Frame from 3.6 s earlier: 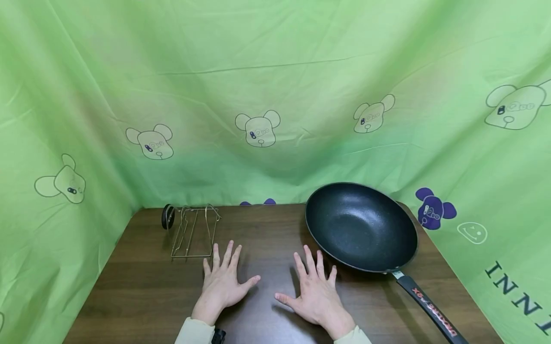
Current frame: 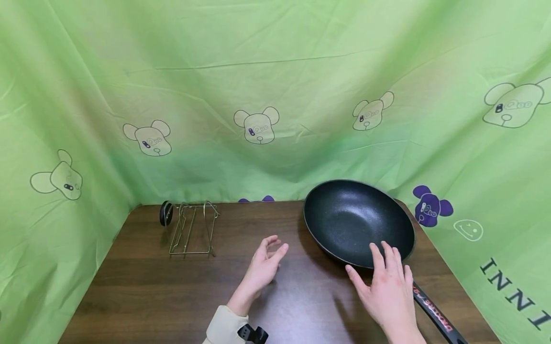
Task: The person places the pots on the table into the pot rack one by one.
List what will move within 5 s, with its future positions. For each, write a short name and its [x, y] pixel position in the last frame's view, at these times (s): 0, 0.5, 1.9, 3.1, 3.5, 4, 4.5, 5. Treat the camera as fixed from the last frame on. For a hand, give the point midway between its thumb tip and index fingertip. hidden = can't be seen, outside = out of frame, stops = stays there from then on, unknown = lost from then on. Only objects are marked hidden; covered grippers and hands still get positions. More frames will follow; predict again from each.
left hand: [297, 241] [308, 245] [320, 249] [331, 254] [335, 254] [341, 256] [351, 257] [358, 258]
right hand: [374, 255] [393, 259] [406, 271] [413, 282] [405, 283] [399, 286] [396, 293] [389, 294]

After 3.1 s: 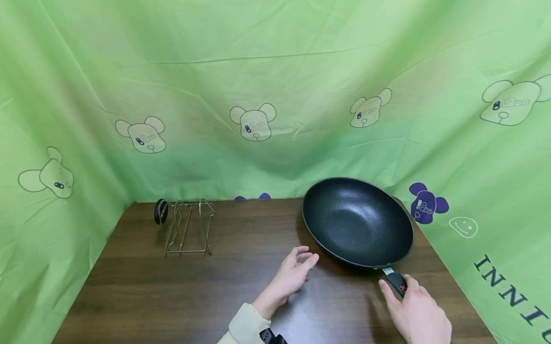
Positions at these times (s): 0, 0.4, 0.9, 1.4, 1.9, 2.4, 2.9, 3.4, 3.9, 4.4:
left hand: [328, 252] [332, 252] [338, 254] [348, 255] [355, 256] [360, 263] [366, 267] [368, 268] [373, 276] [372, 272]
right hand: [409, 279] [401, 281] [395, 283] [392, 290] [385, 292] [378, 292] [371, 292] [369, 293] [366, 296] [363, 302]

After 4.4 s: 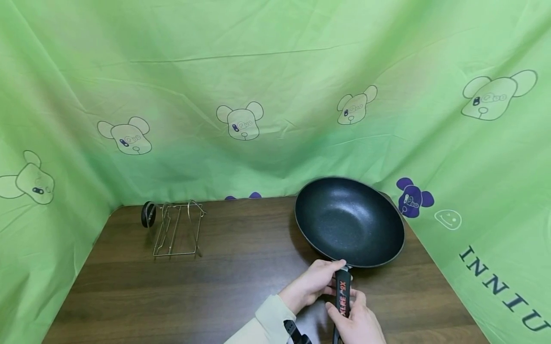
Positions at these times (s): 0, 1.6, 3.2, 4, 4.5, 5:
right hand: [353, 297] [344, 306] [353, 307] unknown

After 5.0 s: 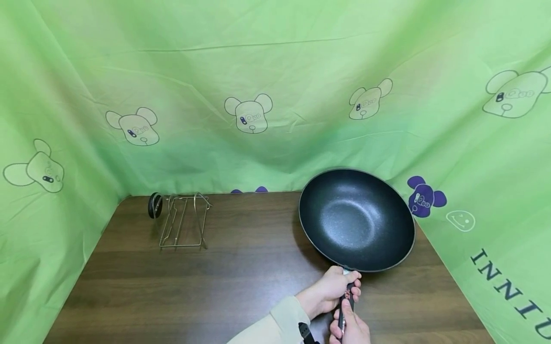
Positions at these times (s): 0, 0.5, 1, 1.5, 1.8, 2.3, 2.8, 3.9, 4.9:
black wok with long handle: [356, 221] [358, 217] [357, 213] [358, 210] [357, 208] [356, 202] [355, 197] [354, 186] [352, 177]
left hand: [375, 275] [374, 273] [374, 270] [372, 268] [371, 265] [369, 261] [368, 260] [366, 251] [364, 244]

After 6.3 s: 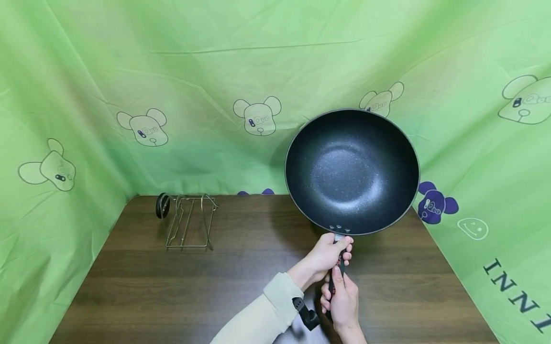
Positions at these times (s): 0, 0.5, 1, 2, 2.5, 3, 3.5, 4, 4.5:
black wok with long handle: [352, 172] [350, 172] [345, 172] [336, 168] [333, 166] [330, 163] [326, 163] [323, 164] [318, 163]
left hand: [366, 243] [364, 243] [362, 243] [358, 237] [356, 237] [352, 234] [349, 233] [347, 234] [343, 233]
right hand: [346, 275] [346, 275] [344, 275] [340, 272] [339, 271] [336, 269] [334, 267] [331, 267] [328, 267]

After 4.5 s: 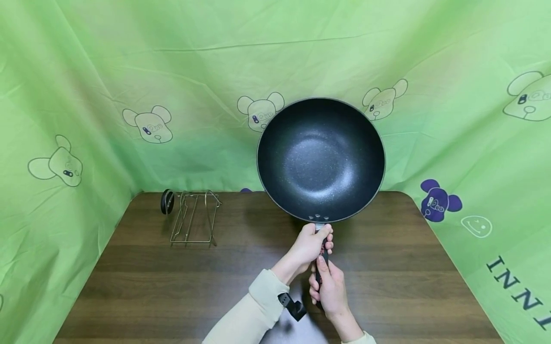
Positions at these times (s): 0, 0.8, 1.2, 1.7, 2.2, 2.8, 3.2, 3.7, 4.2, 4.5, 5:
black wok with long handle: [321, 161] [317, 160] [313, 161] [311, 162] [308, 162] [303, 163] [301, 163] [299, 164] stops
left hand: [345, 230] [342, 230] [339, 230] [338, 230] [335, 230] [332, 230] [330, 230] [329, 230] stops
right hand: [331, 263] [328, 264] [325, 264] [324, 264] [322, 264] [318, 264] [317, 264] stops

